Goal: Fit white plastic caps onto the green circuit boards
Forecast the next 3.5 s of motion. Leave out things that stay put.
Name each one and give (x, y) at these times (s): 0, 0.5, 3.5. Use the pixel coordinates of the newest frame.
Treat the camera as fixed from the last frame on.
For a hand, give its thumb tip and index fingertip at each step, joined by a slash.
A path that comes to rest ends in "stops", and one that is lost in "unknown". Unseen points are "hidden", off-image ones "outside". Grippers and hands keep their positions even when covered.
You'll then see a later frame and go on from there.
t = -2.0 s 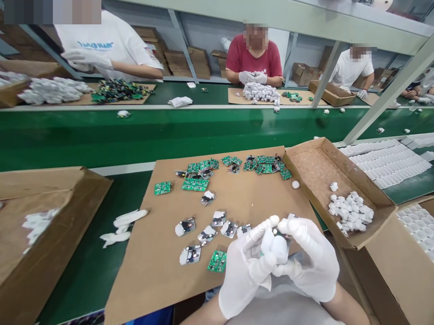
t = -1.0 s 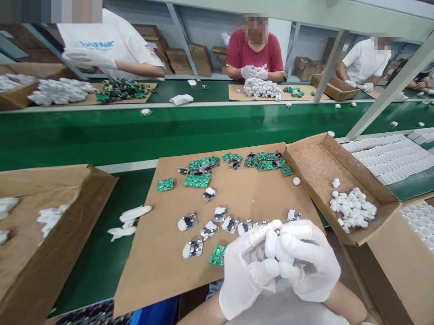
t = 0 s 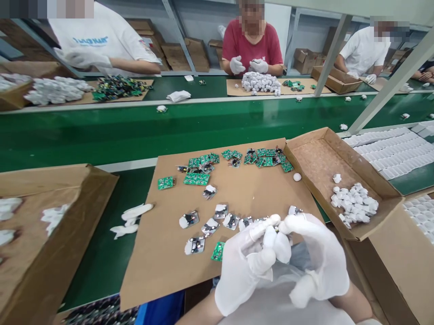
white plastic cap: (282, 246) (283, 250) (276, 238)
left hand: (281, 246)/(281, 223) (282, 251)/(281, 226) (272, 237)/(271, 256)
right hand: (276, 290)/(280, 230) (273, 281)/(271, 231) (282, 251)/(279, 217)

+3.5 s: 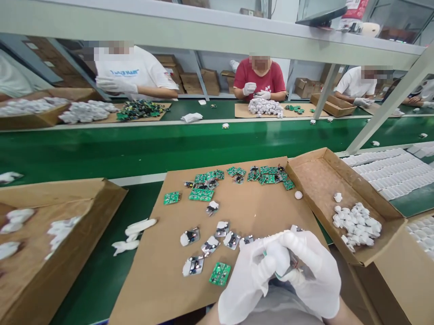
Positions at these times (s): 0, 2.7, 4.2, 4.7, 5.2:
green circuit board: (278, 259) hidden (239, 161) stops
white plastic cap: (279, 257) hidden (240, 159) stops
green circuit board: hidden (276, 249) (285, 239) (279, 248) (279, 250)
white plastic cap: hidden hidden (295, 242) (291, 251) (285, 250)
right hand: (285, 271)/(283, 236) (340, 196)/(341, 190) (297, 235)/(288, 226) (293, 255)/(285, 250) (298, 275)/(281, 242)

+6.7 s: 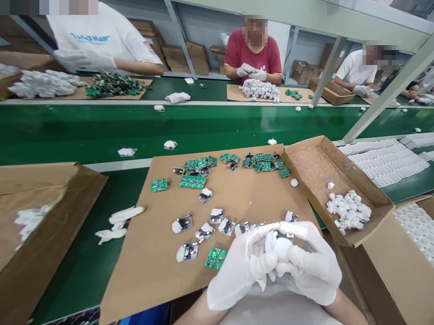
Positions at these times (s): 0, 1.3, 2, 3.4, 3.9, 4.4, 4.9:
green circuit board: (277, 246) (274, 244) (273, 247) (273, 161) (298, 127) stops
white plastic cap: (283, 248) (277, 241) (276, 243) (273, 159) (298, 125) stops
green circuit board: (256, 229) (256, 229) (256, 229) (256, 229) (256, 229) (263, 221) (271, 209)
white plastic cap: hidden hidden hidden hidden hidden (328, 187) (285, 221)
left hand: (281, 253)/(291, 232) (270, 227)/(276, 251) (269, 233)/(274, 255) (239, 213)/(263, 210) (245, 227)/(246, 212) unknown
right hand: (285, 248)/(269, 235) (283, 254)/(280, 224) (282, 267)/(284, 231) (270, 168)/(274, 172) (290, 129)/(293, 125) (323, 181)/(323, 178) (288, 211)/(281, 214)

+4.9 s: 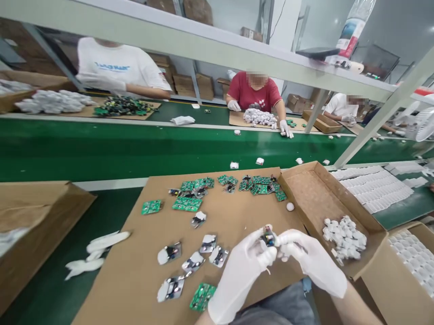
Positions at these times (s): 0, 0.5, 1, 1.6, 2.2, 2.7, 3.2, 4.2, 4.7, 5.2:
green circuit board: (269, 238) (265, 256) (263, 261) (273, 261) (273, 277) (272, 272) (276, 269) (278, 270) (283, 264) (278, 271)
white plastic cap: (282, 253) (281, 258) (281, 264) (276, 264) (280, 286) (278, 280) (276, 278) (270, 275) (277, 267) (271, 277)
left hand: (276, 252)/(269, 231) (268, 269)/(268, 237) (268, 266)/(264, 239) (270, 279)/(256, 248) (276, 278)/(270, 260) (284, 293)/(271, 261) (270, 284)/(270, 248) (269, 277)/(272, 276) (278, 260)/(287, 266) (260, 279)/(268, 246)
right hand: (285, 241)/(278, 244) (278, 252)/(270, 247) (280, 253)/(276, 243) (271, 273)/(262, 255) (282, 278)/(272, 259) outside/(278, 267) (304, 284)/(293, 255) (278, 290)/(268, 245) (280, 280)/(268, 265) (292, 297)/(291, 259)

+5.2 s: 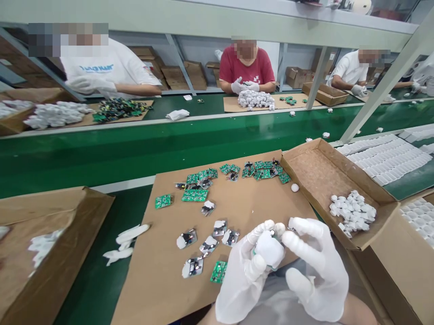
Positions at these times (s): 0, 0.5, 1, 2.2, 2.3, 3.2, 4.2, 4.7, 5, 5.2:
green circuit board: (270, 250) (268, 261) (264, 254) (277, 263) (276, 260) (237, 183) (280, 141) stops
white plastic cap: (273, 252) (273, 262) (268, 252) (279, 264) (277, 260) (237, 181) (281, 140) stops
green circuit board: (246, 240) (246, 240) (246, 240) (246, 240) (246, 240) (246, 240) (251, 228) (254, 224) (258, 239) (245, 246)
white plastic cap: hidden hidden hidden hidden hidden hidden hidden (325, 190) (275, 237) (265, 245)
right hand: (292, 270)/(288, 236) (281, 277)/(270, 244) (279, 273)/(267, 260) (271, 296)/(257, 250) (274, 294)/(261, 245) (243, 190)/(243, 177) unknown

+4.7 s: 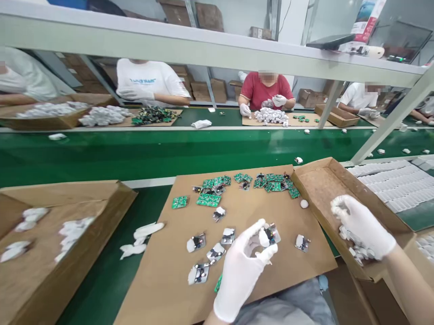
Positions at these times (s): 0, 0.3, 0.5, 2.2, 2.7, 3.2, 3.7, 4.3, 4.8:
green circuit board: (269, 236) (275, 250) (268, 254) (286, 246) (289, 256) (292, 268) (281, 265) (278, 266) (279, 269)
white plastic cap: (337, 210) (290, 251) (282, 257) hidden hidden hidden (286, 263) (282, 263) (282, 269)
left hand: (273, 244)/(264, 222) (277, 260)/(269, 233) (278, 269)/(259, 236) unknown
right hand: (332, 213)/(330, 212) (285, 252)/(292, 251) (282, 262)/(287, 260) (263, 260)/(260, 234) unknown

